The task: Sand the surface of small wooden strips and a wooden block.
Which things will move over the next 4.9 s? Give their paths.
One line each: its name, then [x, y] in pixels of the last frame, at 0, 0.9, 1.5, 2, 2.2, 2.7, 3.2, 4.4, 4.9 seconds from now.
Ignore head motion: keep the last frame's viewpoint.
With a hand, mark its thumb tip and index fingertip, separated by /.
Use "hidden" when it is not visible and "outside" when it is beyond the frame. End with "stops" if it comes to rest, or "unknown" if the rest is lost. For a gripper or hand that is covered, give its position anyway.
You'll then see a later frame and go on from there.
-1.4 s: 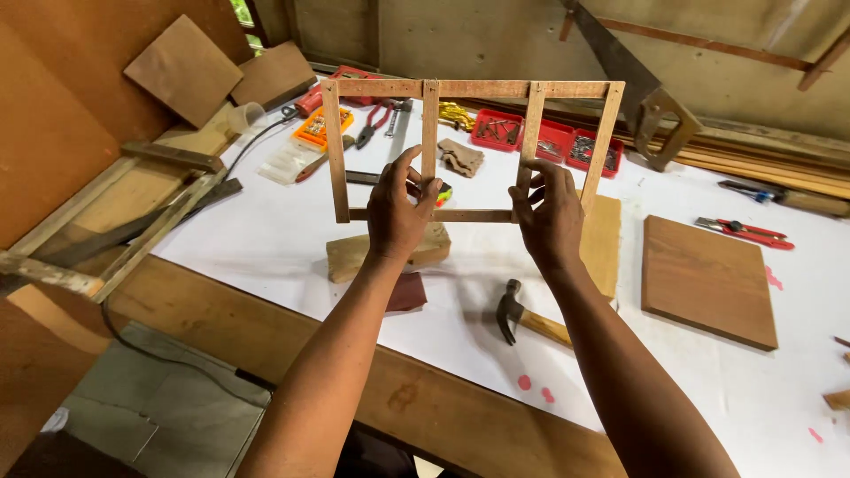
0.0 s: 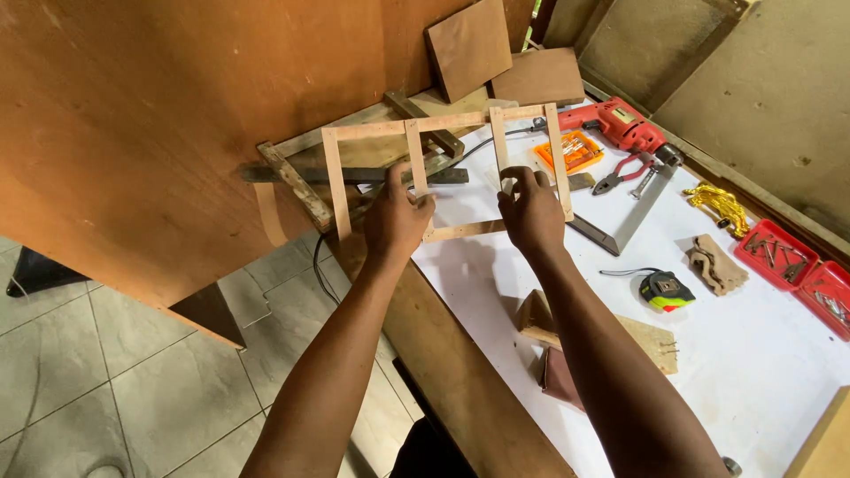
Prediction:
ladder-shaped wooden frame: [452, 173] [429, 193] [427, 192] [425, 192] [425, 192] [425, 192] [425, 192] hidden hidden
left hand: [433, 200]/[407, 167] [420, 210]/[397, 189] [433, 203]/[415, 184] [587, 258]/[587, 234] [666, 315]/[677, 292] outside outside outside outside
right hand: [501, 196]/[506, 175] [479, 200]/[478, 187] [496, 199]/[493, 185] [595, 269]/[598, 251] [667, 327]/[671, 307] outside outside outside outside

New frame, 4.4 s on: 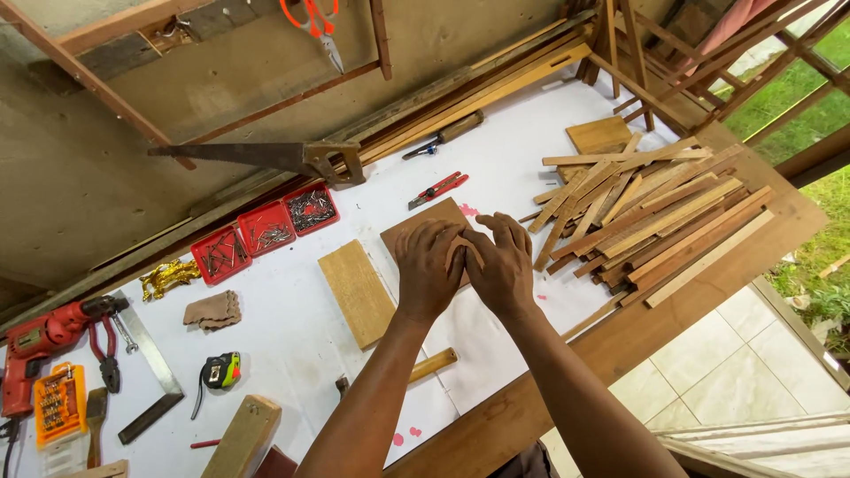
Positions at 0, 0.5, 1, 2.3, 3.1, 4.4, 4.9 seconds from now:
small light wooden board: [600, 137] [600, 137] [600, 137] [600, 137] [597, 127] [498, 182] [417, 253]
left hand: [461, 249]/[459, 226] [500, 225]/[501, 201] [557, 206]/[561, 185] [621, 118]/[622, 99] [583, 132]/[570, 119] [466, 188]/[462, 185] [387, 274]/[374, 256]
right hand: [468, 250]/[465, 231] [502, 225]/[501, 209] [564, 210]/[565, 192] [631, 111]/[635, 95] [618, 124]/[638, 87] [537, 180]/[533, 180] [457, 253]/[449, 241]

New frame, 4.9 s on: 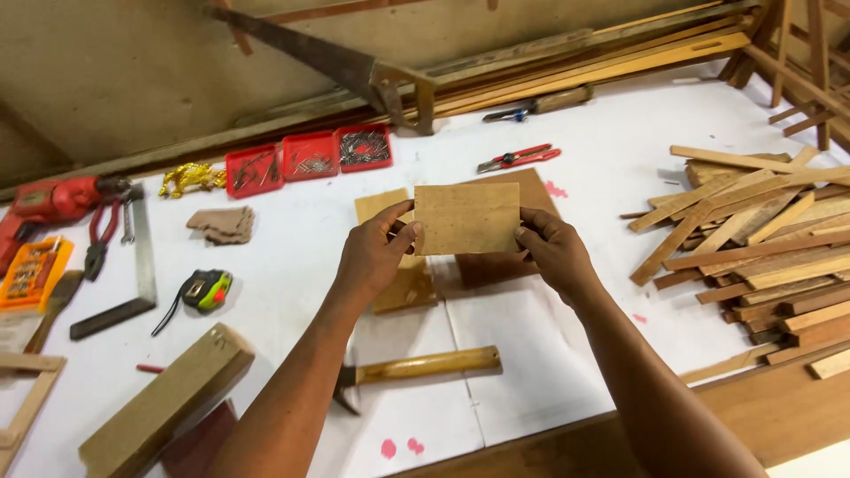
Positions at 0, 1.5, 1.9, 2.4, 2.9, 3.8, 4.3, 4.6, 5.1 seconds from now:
small light wooden board: [466, 219] [394, 268] [395, 265] [383, 266] [385, 274] [384, 260] [382, 261] [390, 262] [393, 262]
left hand: [420, 226]/[410, 205] [367, 311]/[345, 277] [364, 305]/[345, 275] [352, 286]/[331, 257] [380, 301]/[341, 251] [370, 305]/[356, 266] [334, 276]/[336, 252] [347, 278]/[331, 240] [352, 285]/[341, 253]
right hand: [519, 230]/[511, 216] [437, 276]/[440, 249] [435, 278]/[441, 248] [423, 287]/[423, 252] [409, 312]/[421, 274] [411, 305]/[416, 278] [422, 280]/[443, 238] [437, 271]/[434, 261] [441, 271]/[449, 246]

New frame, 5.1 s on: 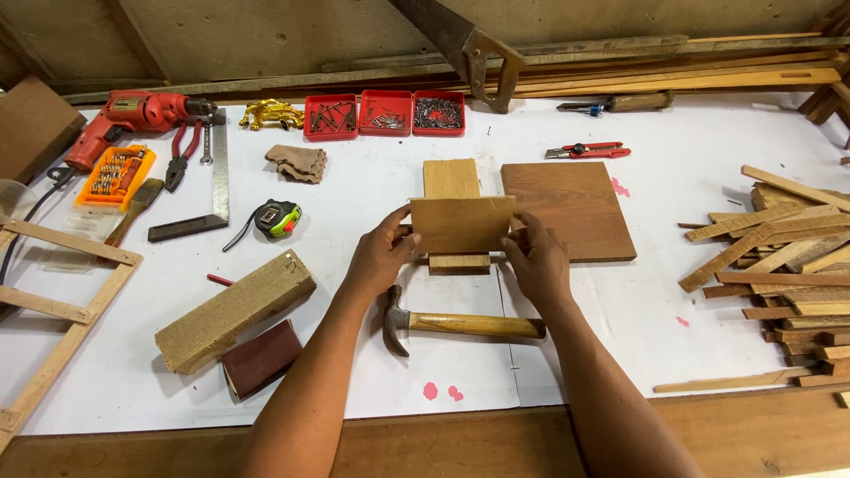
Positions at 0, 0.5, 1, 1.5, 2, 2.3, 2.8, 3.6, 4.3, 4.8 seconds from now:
small light wooden board: [461, 224] [450, 230] [449, 229] [410, 194] [375, 159] stops
thick wooden block with nails: [235, 311] [235, 311] [235, 311] [235, 311] [235, 311] [235, 311] [235, 311] [235, 311] [206, 318] [197, 314]
left hand: [419, 237]/[412, 207] [422, 243]/[402, 214] [422, 246]/[403, 217] [383, 231]/[362, 188] [344, 182]/[338, 161] [339, 185]/[334, 172] [412, 306]/[411, 280] [379, 356]/[379, 333] [176, 366]/[158, 313] [386, 320]/[378, 273]
right hand: [504, 241]/[514, 219] [487, 256]/[496, 225] [485, 256]/[494, 228] [446, 225]/[446, 208] [400, 170]/[404, 167] [405, 177]/[403, 175] [430, 274]/[429, 251] [423, 358]/[415, 333] [257, 324]/[255, 278] [420, 292]/[421, 265]

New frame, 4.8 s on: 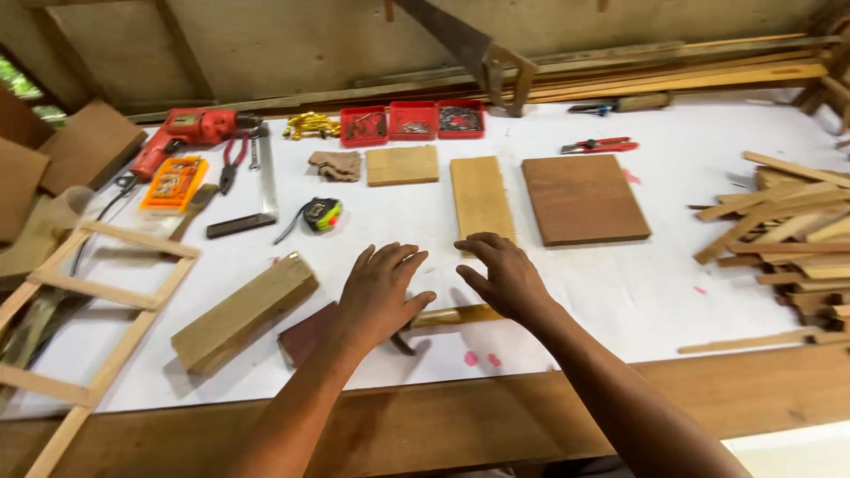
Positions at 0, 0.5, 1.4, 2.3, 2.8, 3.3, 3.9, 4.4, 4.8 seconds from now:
long yellowish wooden board: [481, 199] [481, 199] [481, 199] [481, 199] [481, 199] [487, 199] [611, 163] [682, 140] [671, 145]
left hand: [431, 296]/[421, 254] [498, 256]/[495, 222] [820, 263]/[824, 232] [806, 228]/[809, 204] [626, 193]/[627, 162] [487, 226]/[467, 194] [606, 188]/[585, 149] [689, 160]/[670, 136] [688, 167]/[666, 143]
right hand: [461, 270]/[460, 247] [544, 258]/[546, 236] [847, 252]/outside [830, 223]/outside [635, 184]/[641, 163] [501, 220]/[509, 212] [629, 190]/[640, 167] [702, 159]/[708, 142] [698, 163]/[699, 146]

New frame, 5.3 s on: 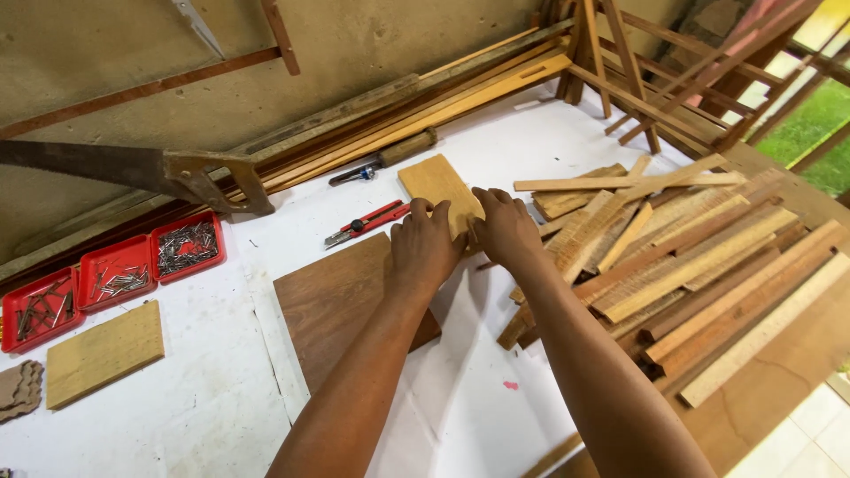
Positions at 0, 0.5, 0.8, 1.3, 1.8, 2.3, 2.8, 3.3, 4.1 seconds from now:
light wooden strip: hidden hidden hidden hidden hidden hidden [707, 237] [703, 238] [688, 232]
reddish-brown wooden strip: [664, 250] [635, 262] [617, 270] [586, 284] [602, 237] stops
left hand: [467, 238]/[444, 205] [613, 275]/[616, 253] [615, 276]/[602, 252] [609, 247]/[609, 234] [629, 269]/[631, 236] [644, 270]/[644, 256] [646, 261]/[654, 238] [659, 261]/[656, 244] [669, 292]/[661, 250]
right hand: [477, 223]/[478, 189] [632, 265]/[650, 237] [638, 256]/[655, 237] [638, 258]/[657, 235] [673, 263]/[684, 240] [689, 274]/[702, 244] [676, 264]/[693, 242] [691, 252]/[722, 230] [680, 247]/[697, 226]

